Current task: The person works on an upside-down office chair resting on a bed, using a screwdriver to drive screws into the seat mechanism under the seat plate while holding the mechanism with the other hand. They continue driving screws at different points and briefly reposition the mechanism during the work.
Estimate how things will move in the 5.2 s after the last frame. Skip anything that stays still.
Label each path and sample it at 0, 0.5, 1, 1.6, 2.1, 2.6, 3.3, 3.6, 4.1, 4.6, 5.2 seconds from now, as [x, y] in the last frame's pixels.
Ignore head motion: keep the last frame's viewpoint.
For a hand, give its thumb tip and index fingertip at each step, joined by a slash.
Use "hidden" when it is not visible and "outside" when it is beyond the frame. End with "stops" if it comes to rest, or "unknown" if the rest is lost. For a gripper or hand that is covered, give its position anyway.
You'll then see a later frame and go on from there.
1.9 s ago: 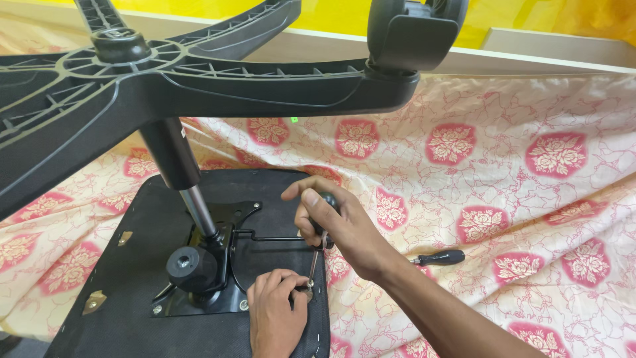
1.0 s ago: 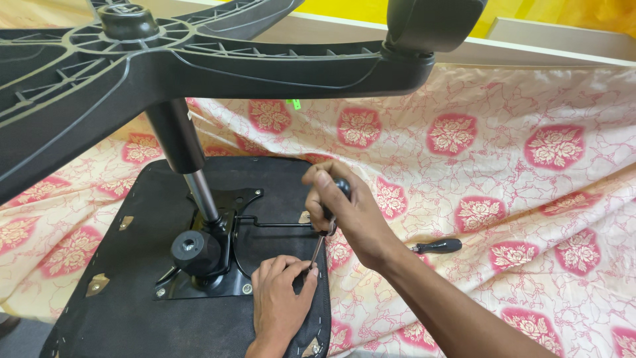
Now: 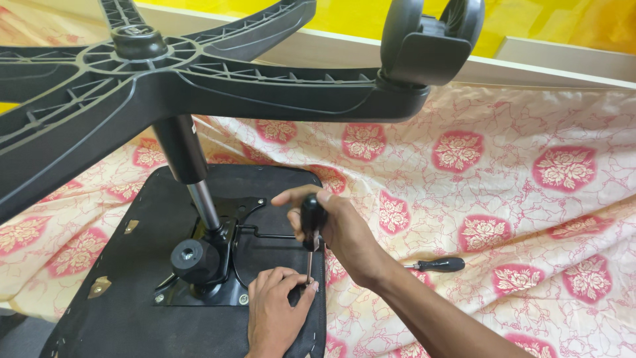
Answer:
black-handled screwdriver: [311, 231] [324, 241] [313, 237] [323, 239] [308, 226] [310, 231] [307, 234] [314, 236] [308, 232] [306, 232] [309, 242]
left hand: [315, 287]/[307, 278] [315, 290]/[308, 276] [312, 290]/[308, 278] [316, 290]/[310, 275] [316, 290]/[313, 275] [314, 287]/[313, 275] [312, 288]/[312, 277] [316, 288]/[310, 273] [311, 288]/[309, 278] [301, 292]/[307, 269] [303, 291]/[309, 274]
right hand: [321, 192]/[281, 205] [304, 215]/[328, 211] [328, 198]/[295, 207] [296, 207]/[314, 219] [311, 177]/[279, 170] [291, 200]/[310, 196] [293, 204]/[309, 200] [293, 203]/[304, 206] [298, 196]/[304, 197] [316, 190]/[285, 195] [289, 212]/[311, 205]

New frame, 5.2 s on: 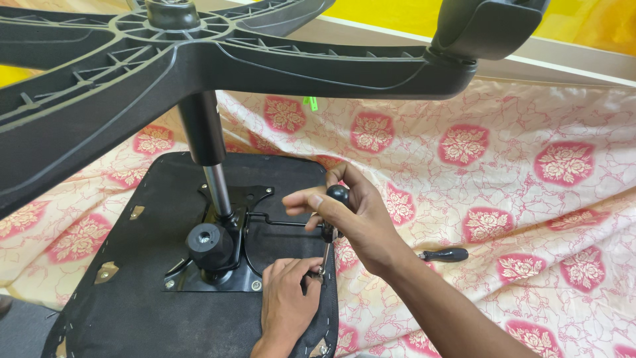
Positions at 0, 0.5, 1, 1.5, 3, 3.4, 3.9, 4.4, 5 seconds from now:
black-handled screwdriver: [331, 225] [336, 220] [344, 226] [335, 221] [346, 225] [332, 219] [342, 223] stops
left hand: [313, 279]/[319, 262] [324, 276]/[320, 267] [324, 276]/[321, 263] [324, 276]/[319, 266] [324, 276]/[323, 264] [320, 276]/[321, 265] [326, 275]/[322, 267] [320, 275]/[320, 265] [327, 278]/[321, 264]
right hand: [312, 194]/[333, 189] [351, 173]/[322, 179] [329, 189]/[350, 192] [352, 181]/[313, 193] [338, 182]/[338, 191] [333, 183]/[324, 186] [361, 175]/[328, 186] [326, 193]/[347, 194] [361, 182]/[321, 187]

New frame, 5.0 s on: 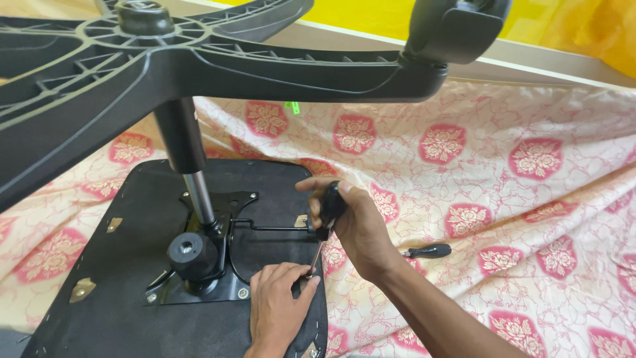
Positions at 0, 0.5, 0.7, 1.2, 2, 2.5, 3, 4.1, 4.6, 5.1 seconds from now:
right hand: [345, 184]/[306, 191] [319, 202]/[335, 203] [321, 186]/[318, 196] [324, 184]/[334, 190] [319, 185]/[303, 200] [331, 166]/[305, 187] [317, 182]/[317, 188] [322, 186]/[304, 200] [338, 174]/[301, 196] [312, 187]/[326, 190]

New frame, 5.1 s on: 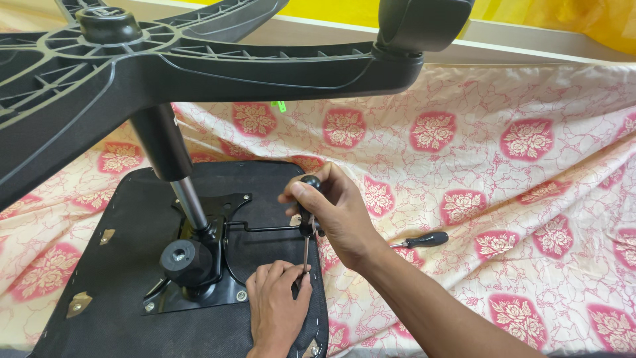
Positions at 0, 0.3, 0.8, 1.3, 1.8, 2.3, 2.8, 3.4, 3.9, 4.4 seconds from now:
black-handled screwdriver: [308, 220] [315, 220] [318, 221] [311, 219] [315, 220] [314, 218] [324, 221] [314, 223] [307, 221] [326, 218]
right hand: [300, 185]/[316, 187] [316, 172]/[305, 184] [305, 188]/[318, 189] [319, 175]/[298, 194] [307, 184]/[323, 186] [325, 175]/[299, 188] [312, 181]/[315, 191] [305, 186]/[312, 192] [308, 181]/[291, 196] [341, 168]/[318, 181]

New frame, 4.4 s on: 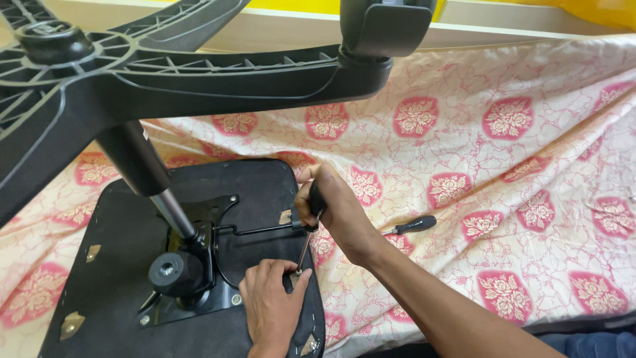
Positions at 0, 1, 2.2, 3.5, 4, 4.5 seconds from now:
black-handled screwdriver: [312, 219] [300, 222] [304, 222] [302, 222] [293, 226] [301, 220]
small silver screw: [298, 272] [288, 271] [289, 271] [285, 273] hidden hidden
right hand: [323, 167]/[302, 182] [312, 182]/[285, 197] [291, 189]/[305, 193] [291, 178]/[298, 189] [279, 194]/[299, 195] [316, 181]/[286, 185]

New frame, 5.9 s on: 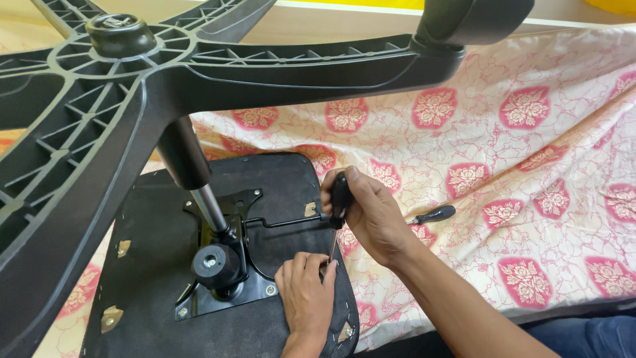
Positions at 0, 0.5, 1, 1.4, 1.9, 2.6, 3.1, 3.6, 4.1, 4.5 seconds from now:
right hand: [356, 167]/[329, 187] [341, 175]/[321, 183] [335, 157]/[349, 189] [334, 150]/[340, 189] [340, 141]/[347, 187] [327, 144]/[366, 186] [346, 146]/[345, 191] [352, 146]/[346, 182] [328, 167]/[310, 182] [330, 168]/[337, 184]

